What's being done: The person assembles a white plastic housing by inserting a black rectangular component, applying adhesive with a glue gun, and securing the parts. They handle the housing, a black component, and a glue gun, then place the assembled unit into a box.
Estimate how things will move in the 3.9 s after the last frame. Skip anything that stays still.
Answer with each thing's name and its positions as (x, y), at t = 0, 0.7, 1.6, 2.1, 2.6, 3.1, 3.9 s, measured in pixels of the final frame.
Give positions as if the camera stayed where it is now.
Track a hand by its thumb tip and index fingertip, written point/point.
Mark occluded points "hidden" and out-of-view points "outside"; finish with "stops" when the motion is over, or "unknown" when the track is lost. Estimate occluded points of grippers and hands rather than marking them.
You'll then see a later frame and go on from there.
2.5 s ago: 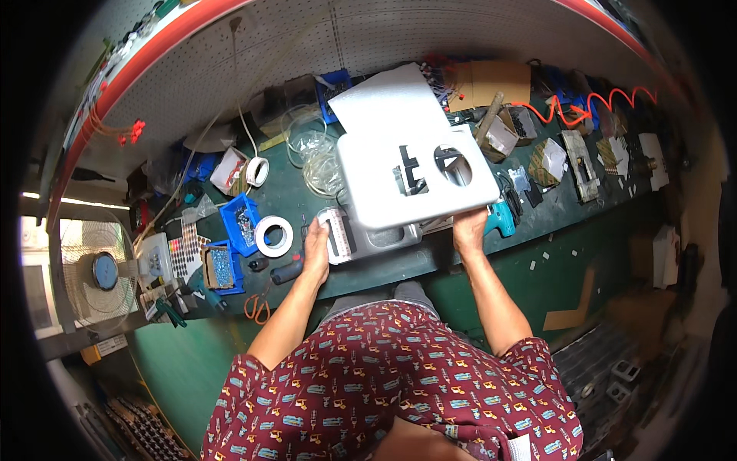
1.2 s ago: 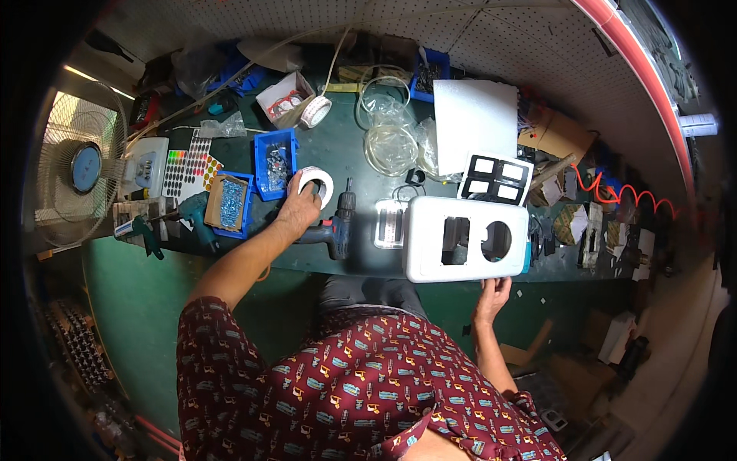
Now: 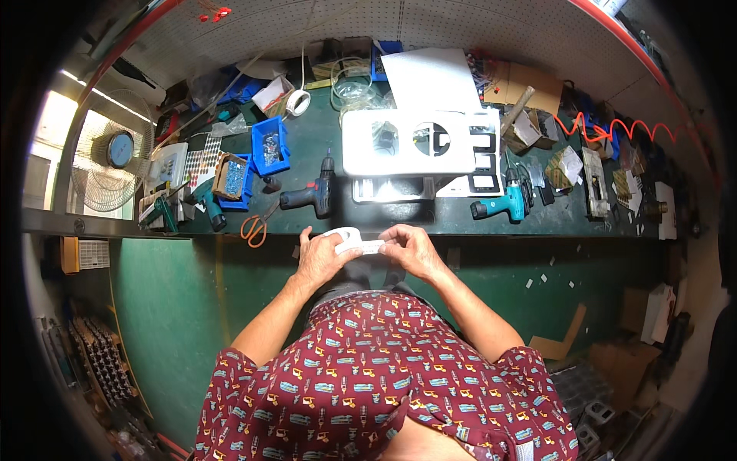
white tape roll: (342, 241) (292, 160) (307, 149) stops
short strip of white tape: (372, 247) (393, 212) hidden hidden hidden hidden hidden
left hand: (358, 253)/(346, 246) (300, 173)/(296, 166) (351, 190)/(349, 194) (358, 185)/(353, 186) (360, 184)/(355, 186) (363, 183)/(358, 186) (366, 183)/(361, 187)
right hand: (382, 248)/(384, 239) (407, 216)/(410, 217) (387, 182)/(383, 184) (385, 177)/(387, 173) (384, 176)/(387, 170) (384, 179)/(387, 171) (373, 182)/(377, 171)

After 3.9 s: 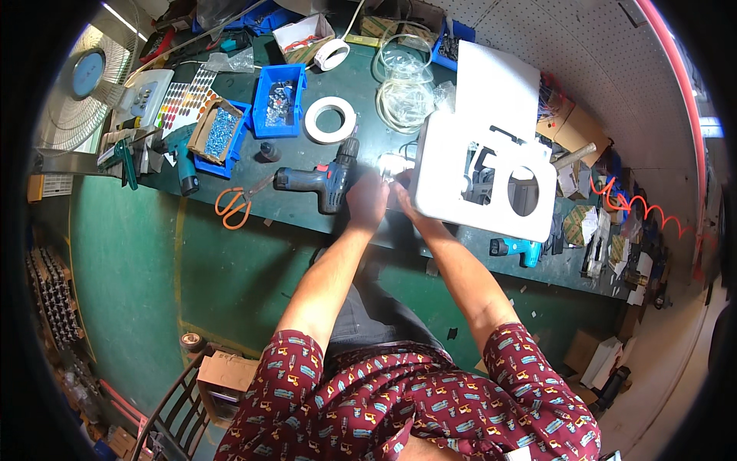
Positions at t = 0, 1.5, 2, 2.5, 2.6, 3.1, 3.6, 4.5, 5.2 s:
green caulking gun with white adhesive tube: (122, 156) (122, 156) (122, 156) (122, 156) (122, 156) (122, 156) (122, 156) (121, 156) (36, 193)
left hand: (386, 181)/(378, 183) (393, 212)/(375, 182) (391, 214)/(376, 181) (392, 223)/(375, 188) (391, 224)/(374, 188) (315, 240)/(313, 228) (206, 230)/(192, 221) (139, 172)/(129, 165) (41, 242)/(48, 219)
right hand: (395, 183)/(404, 170) (390, 184)/(397, 177) (391, 182)/(399, 177) (389, 182)/(398, 178) (389, 181)/(397, 175) (395, 189)/(397, 182) (419, 231)/(414, 231) (364, 291)/(359, 285) (177, 201)/(174, 206)

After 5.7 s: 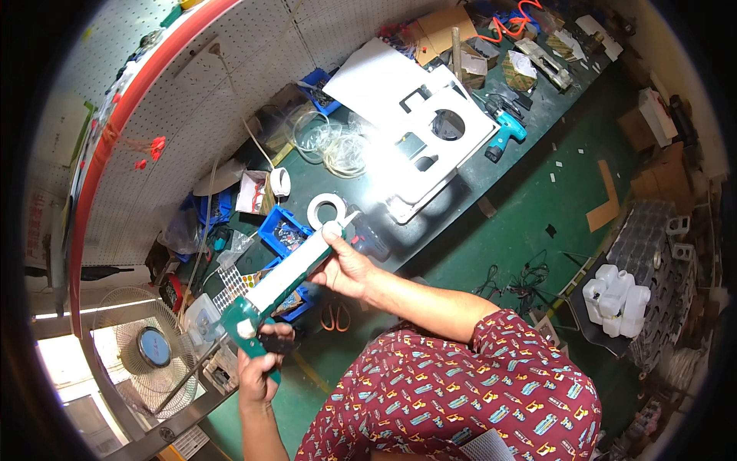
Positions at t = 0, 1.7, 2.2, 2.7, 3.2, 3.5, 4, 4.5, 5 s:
green caulking gun with white adhesive tube: (256, 307) (307, 193) (311, 190) (317, 185) (322, 176) (321, 175) (328, 177) (328, 185) (346, 208)
left hand: (272, 358)/(268, 329) (313, 224)/(312, 223) (317, 220)/(314, 220) (323, 212)/(319, 215) (326, 199)/(323, 206) (326, 192)/(324, 204) (334, 196)/(333, 209) (337, 205)/(337, 212) (354, 225)/(355, 233)
right hand: (326, 232)/(307, 242) (369, 190)/(351, 194) (369, 190)/(351, 193) (370, 190)/(354, 191) (370, 190)/(354, 189) (364, 192)/(352, 191) (366, 192)/(357, 192) (364, 202)/(355, 200) (377, 198)/(361, 202)

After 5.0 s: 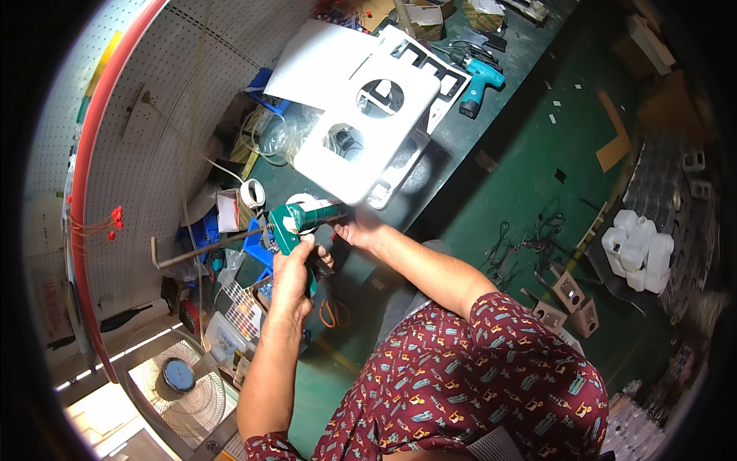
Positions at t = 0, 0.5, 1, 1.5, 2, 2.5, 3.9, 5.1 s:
green caulking gun with white adhesive tube: (297, 220) (322, 256) (324, 257) (333, 259) (360, 274) (364, 270) (445, 209) (438, 227)
left hand: (309, 236)/(315, 242) (347, 261)/(347, 266) (348, 261)/(352, 269) (361, 264)/(361, 271) (390, 269)/(395, 274) (398, 279)/(392, 283) (476, 207)/(471, 210) (464, 239)/(455, 240)
right hand: (345, 190)/(329, 199) (349, 203)/(336, 220) (354, 205)/(340, 220) (357, 208)/(345, 222) (363, 219)/(359, 235) (365, 217)/(358, 235) (395, 194)/(398, 209) (397, 191)/(403, 215)

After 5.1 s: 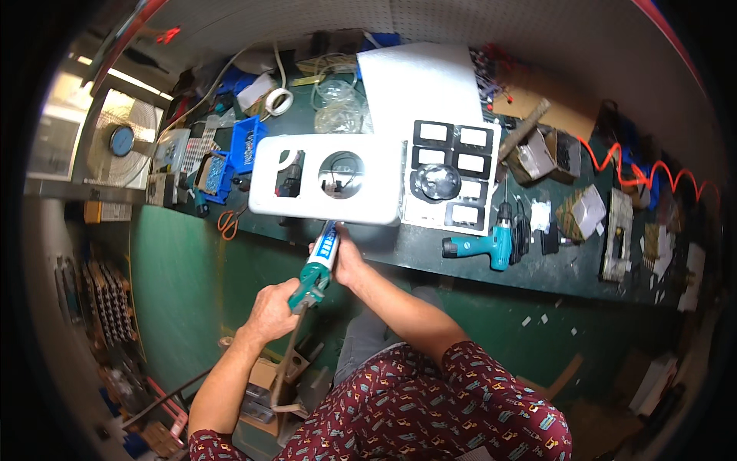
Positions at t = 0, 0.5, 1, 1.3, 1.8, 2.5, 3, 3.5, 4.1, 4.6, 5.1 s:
white plastic housing with cutouts and attached base: (326, 179) (326, 179) (326, 179) (326, 179) (326, 179) (326, 179) (326, 179) (326, 179) (328, 175) (330, 232) (334, 242)
green caulking gun with white adhesive tube: (316, 274) (282, 255) (276, 251) (275, 252) (273, 254) (285, 241) (262, 251) (253, 257) (201, 241) (208, 173) (227, 178)
left hand: (304, 303)/(298, 296) (262, 278)/(256, 271) (252, 273)/(246, 258) (249, 271)/(245, 260) (253, 274)/(244, 258) (262, 269)/(257, 258) (257, 287)/(259, 276) (256, 289)/(254, 269) (207, 270)/(208, 258) (192, 195)/(202, 188) (211, 195)/(218, 192)
right hand: (340, 221)/(321, 237) (331, 218)/(308, 224) (326, 218)/(303, 220) (327, 217)/(303, 220) (327, 220)/(306, 222) (330, 214)/(305, 216) (306, 214)/(296, 220) (294, 217)/(287, 221) (354, 212)/(348, 201) (405, 254)/(389, 250) (408, 272)/(388, 264)

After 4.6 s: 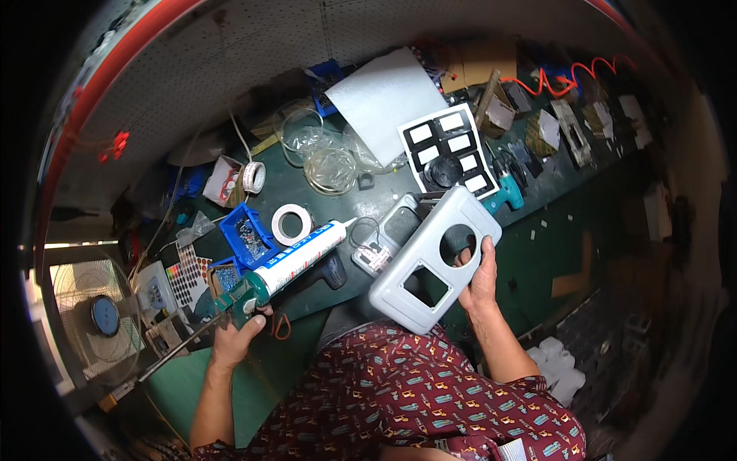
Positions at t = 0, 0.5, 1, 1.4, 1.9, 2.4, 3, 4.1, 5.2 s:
white plastic housing with cutouts and attached base: (433, 257) (438, 263) (440, 265) (439, 265) (439, 264) (436, 263) (436, 256) (433, 226) (430, 219)
green caulking gun with white adhesive tube: (259, 285) (278, 277) (303, 276) (307, 263) (317, 252) (343, 217) (242, 252) (195, 387) (172, 336)
left hand: (260, 318)/(261, 304) (275, 306)/(278, 297) (299, 305)/(297, 301) (303, 290)/(293, 284) (309, 278)/(298, 271) (336, 241)/(327, 232) (201, 251)/(246, 275) (221, 401)/(212, 400) (182, 340)/(168, 345)
right hand: (490, 237)/(471, 242) (495, 247)/(474, 253) (496, 250)/(474, 253) (494, 250)/(473, 251) (495, 251)/(473, 252) (494, 247)/(472, 246) (494, 234)/(473, 222) (478, 202)/(458, 196) (465, 236)/(461, 210)

